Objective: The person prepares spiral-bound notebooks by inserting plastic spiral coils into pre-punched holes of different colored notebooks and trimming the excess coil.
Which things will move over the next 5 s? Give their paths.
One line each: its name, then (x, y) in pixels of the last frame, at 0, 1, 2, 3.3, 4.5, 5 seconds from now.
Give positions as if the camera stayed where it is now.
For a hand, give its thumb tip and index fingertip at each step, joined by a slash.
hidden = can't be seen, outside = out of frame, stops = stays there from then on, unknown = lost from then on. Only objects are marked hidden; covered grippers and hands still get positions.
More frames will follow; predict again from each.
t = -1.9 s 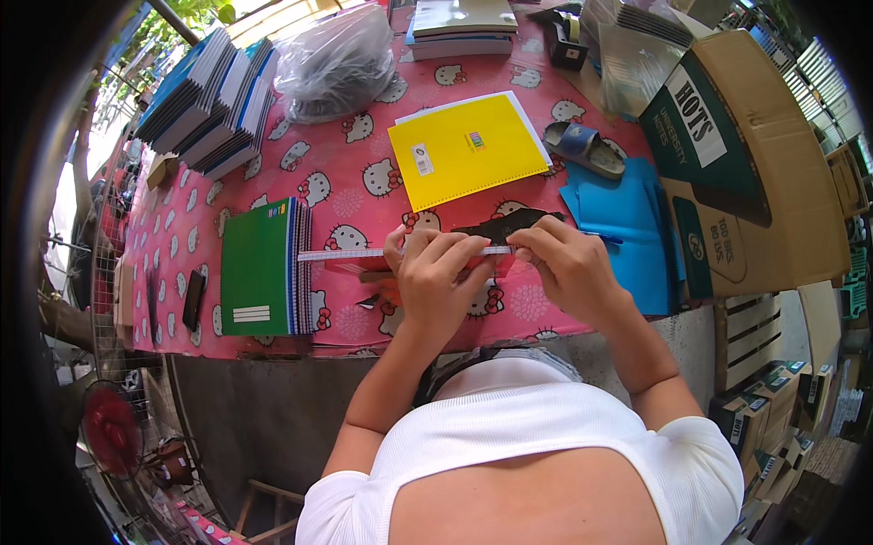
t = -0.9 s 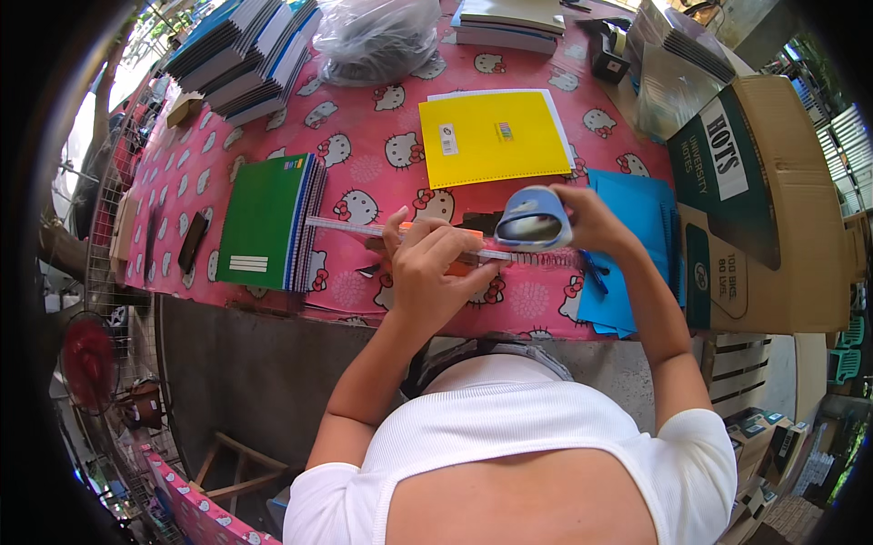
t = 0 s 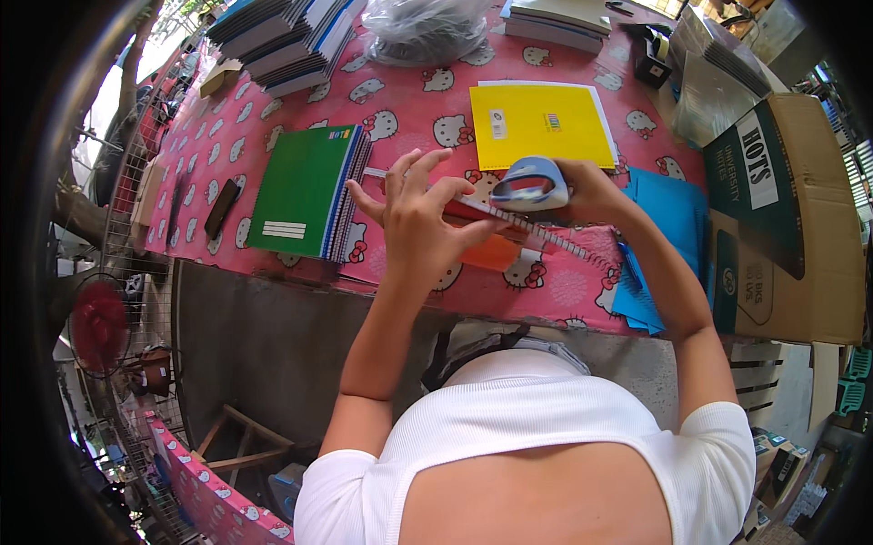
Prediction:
red notebook: (464, 211) (487, 221) (472, 191) (422, 219) (303, 190) (300, 191)
blue slipper: (532, 187) (506, 124) (651, 168) (656, 178) stops
blue-handled pliers: (632, 270) (632, 270) (632, 270) (590, 259) hidden hidden
black spiral coil: (548, 237) (521, 209) (478, 159) (496, 218) (355, 216) (338, 192)
left hand: (487, 220)/(465, 198) (433, 198)/(396, 170) (414, 154)/(397, 135) (487, 265)/(482, 253) (221, 252)/(255, 233) (245, 203)/(249, 197)
right hand: (551, 212)/(535, 171) (493, 181)/(468, 146) (659, 193)/(674, 180) (593, 269)/(596, 252) (351, 138)/(347, 118) (495, 174)/(478, 152)

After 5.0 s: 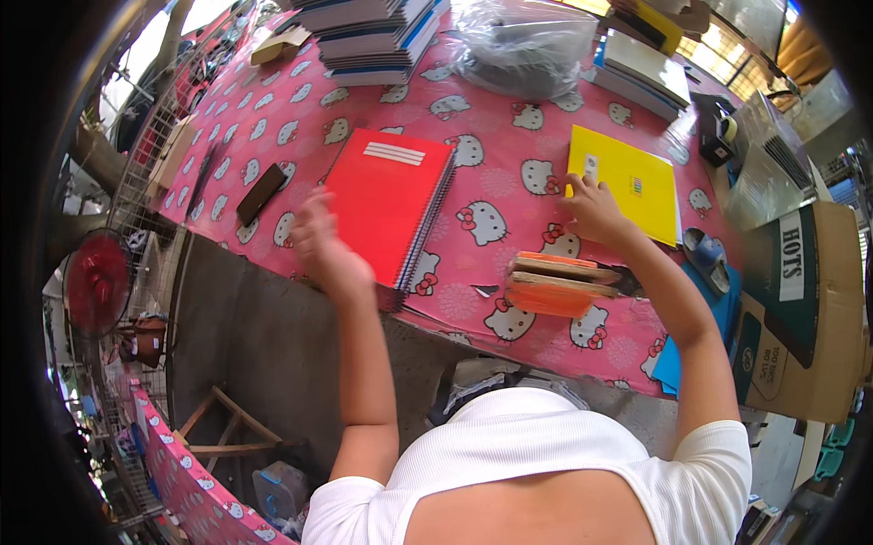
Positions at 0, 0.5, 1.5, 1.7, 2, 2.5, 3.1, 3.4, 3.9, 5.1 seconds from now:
yellow notebook: (625, 184) (634, 185) (635, 188) (636, 188) (622, 143) (645, 248) (584, 262) (625, 281) (622, 273) (608, 277)
orange notebook stand: (557, 285) (569, 289) (591, 300) (599, 304) (659, 321) stops
black spiral coil: hidden hidden hidden hidden hidden hidden hidden hidden (705, 330) (680, 308)
left hand: (318, 208)/(320, 200) (566, 273)/(572, 255) (562, 265)/(565, 256) (561, 265)/(565, 257) (577, 226)/(562, 195) (564, 229)/(550, 202) (530, 250)/(470, 198) (630, 302)/(666, 259) (654, 295)/(657, 283) (638, 294)/(638, 282)
right hand: (572, 228)/(559, 202) (583, 224)/(567, 208) (579, 217)/(565, 209) (579, 213)/(566, 205) (627, 172)/(613, 146) (648, 278)/(662, 252) (597, 298)/(609, 278) (672, 294)/(683, 285) (705, 303)/(711, 286) (670, 305)/(679, 294)

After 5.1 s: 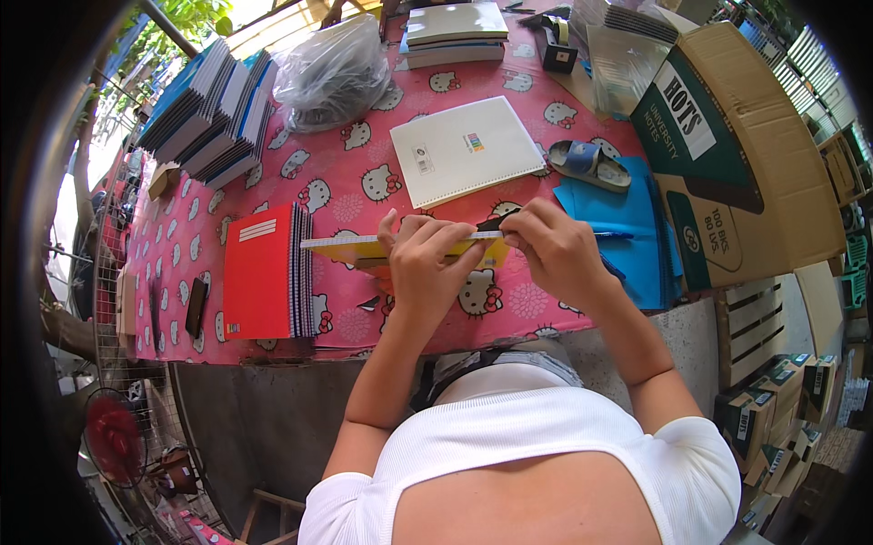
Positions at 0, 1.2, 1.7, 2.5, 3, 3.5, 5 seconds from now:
yellow notebook: (396, 251) (396, 253) (394, 257) (407, 267) (403, 267) (389, 265) (345, 274)
blue slipper: (589, 165) (506, 206) (505, 219) (539, 166) (465, 187) (402, 192) (581, 163)
blue-handled pliers: (610, 248) (610, 248) hidden hidden hidden hidden (455, 311)
black spiral coil: (525, 234) (534, 242) (517, 256) (531, 242) (496, 233) (474, 229) (431, 246)
left hand: (478, 244)/(469, 233) (475, 251)/(451, 229) (473, 261)/(454, 246) (446, 244)/(420, 229) (412, 245)/(383, 231) (380, 242)/(351, 224) (434, 301)/(423, 291)
right hand: (513, 236)/(512, 222) (530, 222)/(522, 188) (535, 232)/(519, 202) (514, 211)/(491, 175) (474, 213)/(450, 179) (435, 202)/(413, 170) (475, 319)/(474, 287)

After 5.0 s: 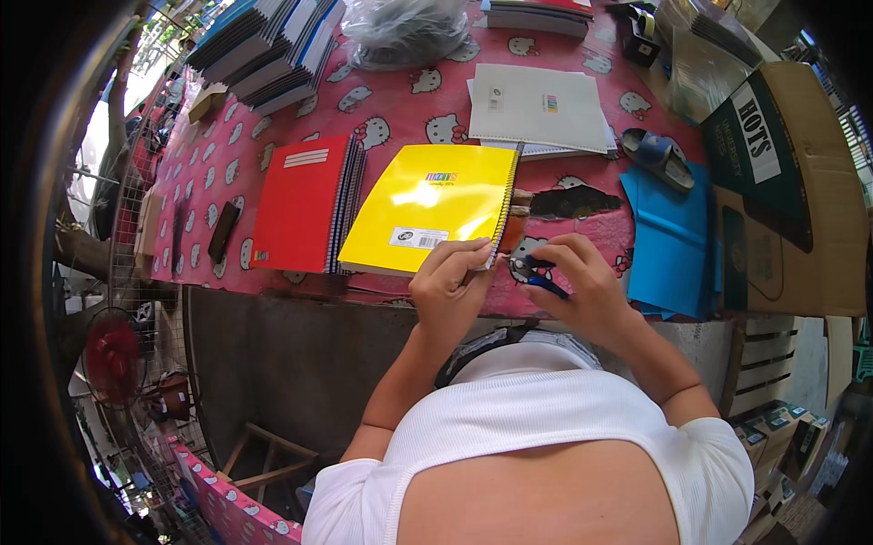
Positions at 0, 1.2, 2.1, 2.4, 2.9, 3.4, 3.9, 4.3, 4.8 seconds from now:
yellow notebook: (434, 207) (293, 190) (294, 201) stops
white notebook: (539, 109) (539, 109) (539, 104) (537, 106) (535, 103) (490, 181) (491, 260) (480, 188) (470, 190)
blue-handled pliers: (535, 272) (654, 224) hidden hidden hidden hidden (655, 236) stops
orange notebook stand: (516, 222) (516, 222) (490, 222) (483, 222) (447, 215) stops
black spiral coil: (507, 202) (238, 196) (255, 211) stops
left hand: (494, 260)/(486, 247) (228, 250)/(232, 261) (491, 218)/(487, 196) (482, 212)/(484, 197) (479, 193)/(462, 162) (388, 196)/(366, 181) (426, 258)/(416, 235) (426, 191)/(388, 146) (545, 202)/(548, 175)
right hand: (532, 287)/(540, 252) (641, 219)/(655, 207) (514, 163)/(481, 145) (504, 158)/(483, 154) (511, 112)/(495, 95) (604, 189)/(629, 138) (584, 233)/(569, 237) (536, 224)/(538, 205) (708, 222)/(713, 219)

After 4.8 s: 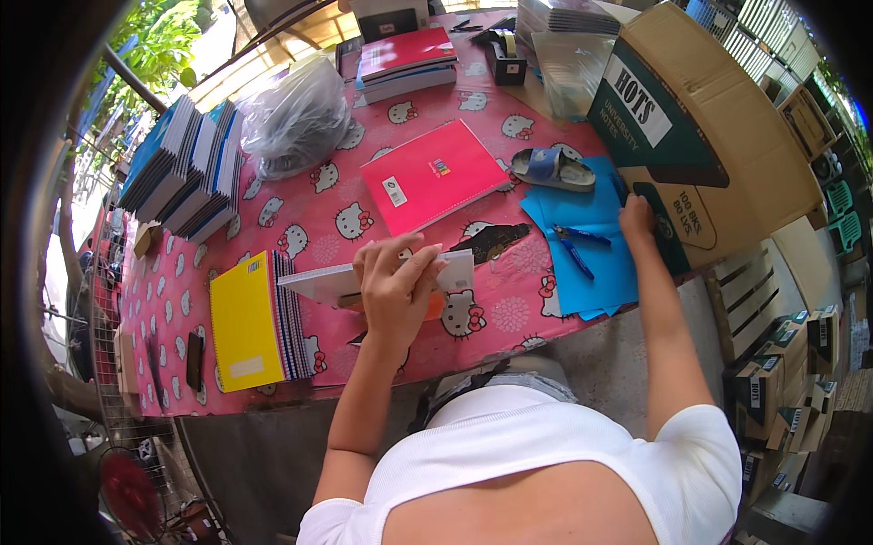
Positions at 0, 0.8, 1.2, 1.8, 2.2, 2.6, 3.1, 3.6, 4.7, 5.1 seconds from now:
white notebook: (368, 281) (365, 281) (365, 282) (368, 282) (368, 281) (374, 290) (383, 301) (373, 282) (370, 283) (376, 287)
black spiral coil: hidden (542, 221) (507, 240) (500, 238) (506, 236) (501, 257) (494, 298) (491, 253) (461, 260) (513, 262)
left hand: (441, 263)/(435, 240) (442, 256)/(440, 246) (451, 260)/(438, 250) (453, 261)/(440, 255) (454, 264)/(440, 256) (453, 279)/(443, 274) (459, 317)/(453, 306) (448, 267)/(434, 255) (440, 268)/(426, 250) (444, 279)/(422, 255)
right hand: (626, 204)/(631, 199) (541, 226)/(529, 203) (497, 250)/(492, 230) (497, 253)/(485, 237) (492, 259)/(480, 240) (483, 257)/(478, 242) (489, 309)/(480, 299) (486, 263)/(479, 235) (466, 258)/(461, 247) (561, 185)/(568, 167)

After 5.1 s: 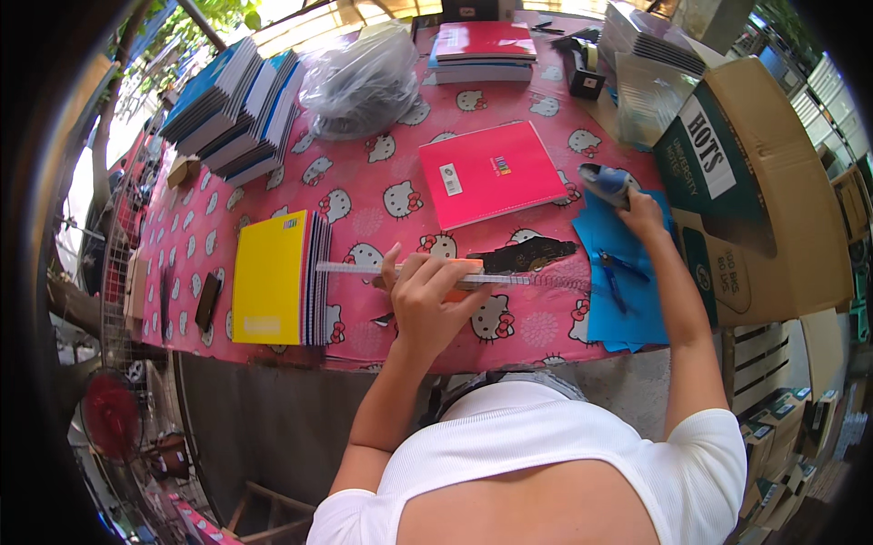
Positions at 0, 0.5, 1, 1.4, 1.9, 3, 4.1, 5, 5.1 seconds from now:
white notebook: (416, 275) (420, 272) (417, 269) (422, 274) (431, 279) (429, 266) (427, 271) (385, 283) (385, 283)
blue slipper: (608, 184) (509, 244) (572, 219) (526, 203) (464, 220) (371, 218) hidden (584, 204) (584, 204)
blue-handled pliers: (615, 274) (615, 274) hidden hidden hidden hidden hidden (473, 330) (471, 332)
black spiral coil: (559, 283) (562, 274) (556, 272) (525, 271) (515, 265) (448, 252) (423, 253) (451, 271) (451, 271)
left hand: (487, 284)/(472, 256) (480, 277)/(455, 263) (481, 273)/(459, 257) (449, 274)/(423, 259) (415, 264)/(388, 252) (351, 260)/(337, 242) (348, 253)/(340, 247) (444, 323)/(436, 312) (441, 322)/(436, 310)
right hand: (612, 211)/(623, 195) (545, 245)/(532, 217) (536, 257)/(525, 206) (517, 245)/(492, 207) (482, 243)/(454, 206) (417, 227)/(391, 194) (465, 267)/(480, 216) (483, 344)/(482, 312) (481, 345)/(482, 312)

